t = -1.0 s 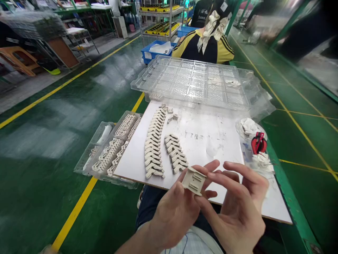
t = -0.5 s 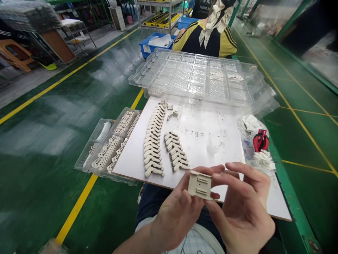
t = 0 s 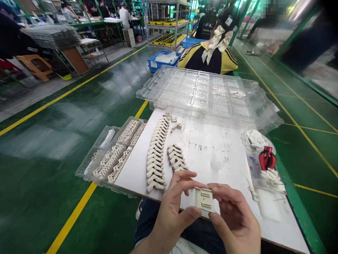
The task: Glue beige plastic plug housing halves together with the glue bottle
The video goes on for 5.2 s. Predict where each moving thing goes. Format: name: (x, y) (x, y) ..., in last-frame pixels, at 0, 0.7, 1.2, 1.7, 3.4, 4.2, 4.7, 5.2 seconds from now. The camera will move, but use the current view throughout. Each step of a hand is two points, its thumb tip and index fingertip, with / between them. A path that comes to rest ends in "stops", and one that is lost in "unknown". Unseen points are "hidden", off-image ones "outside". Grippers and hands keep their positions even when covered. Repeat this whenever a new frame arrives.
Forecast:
small square beige housing half: (204, 199) (208, 185) (202, 176) (197, 168) hidden (180, 133) (180, 133) (187, 144)
long angled beige housing half: hidden hidden hidden hidden (169, 98) (226, 126) (156, 163) (165, 176)
clear plastic compartment tray: (203, 93) (203, 93) (203, 89) (204, 89) (201, 83) (200, 88) stops
left hand: (198, 208)/(203, 191) (160, 111)/(162, 103) (160, 97)/(163, 97) (160, 103)/(162, 97) (160, 83)/(161, 80) (164, 104)/(171, 111) (147, 154)/(158, 155) (156, 162)/(170, 170)
right hand: (206, 207)/(212, 192) (214, 183)/(214, 177) unknown

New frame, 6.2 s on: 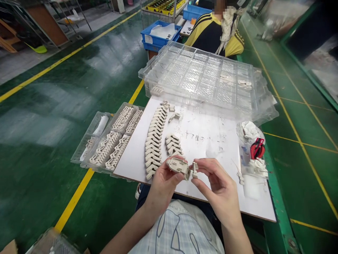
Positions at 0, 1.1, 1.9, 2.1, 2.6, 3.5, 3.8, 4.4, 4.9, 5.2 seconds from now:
small square beige housing half: (194, 169) (207, 170) (204, 175) (197, 175) (197, 171) (198, 177) (198, 177) (197, 175) stops
long angled beige housing half: (178, 167) (186, 181) (183, 171) (183, 172) (185, 167) (193, 166) (194, 167) (193, 166) stops
left hand: (185, 172)/(182, 161) (195, 197)/(193, 176) (188, 178)/(186, 164) (191, 182)/(185, 165) (195, 177)/(185, 160) (194, 183)/(199, 173) (191, 186)/(198, 175) (194, 184)/(198, 173) (190, 184)/(195, 176) (191, 184)/(195, 175)
right hand: (191, 177)/(193, 163) (209, 163)/(202, 160) (198, 185)/(200, 165) (193, 185)/(195, 169) (194, 178)/(194, 164) (201, 174)/(197, 165) (201, 177)/(198, 166) stops

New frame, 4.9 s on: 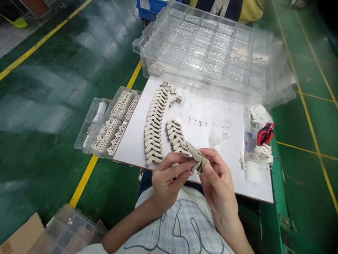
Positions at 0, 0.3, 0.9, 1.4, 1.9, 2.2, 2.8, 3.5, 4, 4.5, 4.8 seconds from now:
small square beige housing half: (201, 165) (200, 165) (196, 160) (197, 169) (199, 169) (198, 168) (195, 164) (193, 162) (194, 166) (194, 171) (191, 172)
long angled beige housing half: (195, 154) (193, 154) (186, 154) (185, 166) (185, 166) (185, 165) (185, 155) (183, 153) (184, 160) (191, 158) (191, 158)
left hand: (192, 171)/(198, 163) (193, 171)/(199, 163) (190, 169)/(193, 161) (192, 182)/(194, 162) (196, 178)/(191, 160) (196, 178)/(191, 159) (197, 162)/(188, 155) (190, 160)/(183, 153) (193, 178)/(190, 169) (187, 170)/(195, 168) (188, 167)/(191, 168)
right hand: (202, 163)/(198, 152) (201, 164)/(200, 151) (194, 167)/(198, 153) (195, 178)/(198, 160) (196, 177)/(200, 158) (196, 176)/(198, 157) (194, 165)/(192, 157) (194, 164)/(193, 155) (194, 173)/(195, 160) (194, 170)/(195, 160) (190, 171)/(194, 161)

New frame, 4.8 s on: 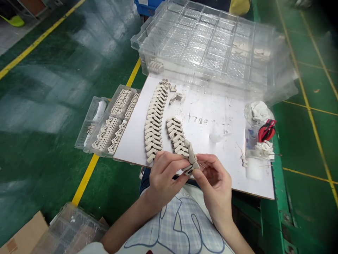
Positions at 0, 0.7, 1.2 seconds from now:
long angled beige housing half: (192, 155) (187, 163) (192, 154)
left hand: (189, 164)/(192, 165) (190, 176)/(185, 169) (183, 163)/(193, 167)
right hand: (191, 168)/(195, 158) (185, 179)/(196, 164) (191, 169)/(194, 158)

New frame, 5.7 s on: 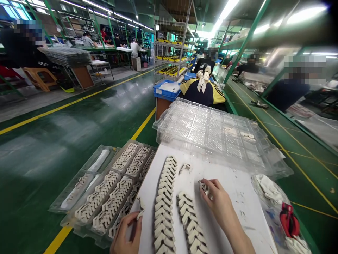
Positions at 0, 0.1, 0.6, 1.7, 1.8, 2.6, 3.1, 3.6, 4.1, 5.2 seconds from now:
long angled beige housing half: (140, 210) (141, 208) (141, 205) (158, 206) (161, 208) (169, 195) (175, 189) (199, 187) stops
bunch of small beige housing pieces: (203, 186) (203, 186) (206, 182) (223, 224) (217, 231) (198, 195) (204, 194) (209, 192) stops
left hand: (139, 218)/(138, 217) (140, 217)/(137, 216) (144, 217)/(140, 215) (160, 231)/(154, 219) (162, 235)/(157, 223) (175, 206)/(174, 207) (180, 193)/(178, 195) (177, 141)/(178, 137) (186, 117)/(187, 116) (186, 120)/(187, 120)
right hand: (202, 187)/(200, 182) (203, 188)/(200, 184) (203, 182)/(202, 184) (218, 211)/(217, 208) (208, 210)/(208, 219) (192, 192)/(190, 192) (193, 184)/(190, 174) (204, 169)/(198, 169) (194, 142)/(190, 142) unknown

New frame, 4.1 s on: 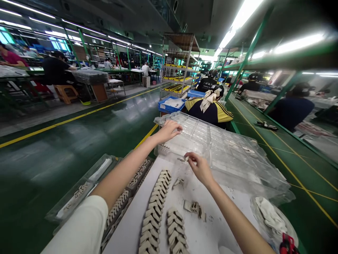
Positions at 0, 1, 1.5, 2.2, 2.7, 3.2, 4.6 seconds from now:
clear plastic compartment tray: (217, 145) (216, 143) (209, 140) (223, 143) (207, 144) stops
short stack of angled beige housings: (164, 150) hidden hidden (174, 147) outside outside outside
left hand: (181, 133)/(182, 132) (180, 136)/(182, 136) (179, 135)/(181, 134) (186, 131)/(186, 128) (180, 151)/(178, 151) (222, 245)/(227, 227) (230, 224)/(228, 217)

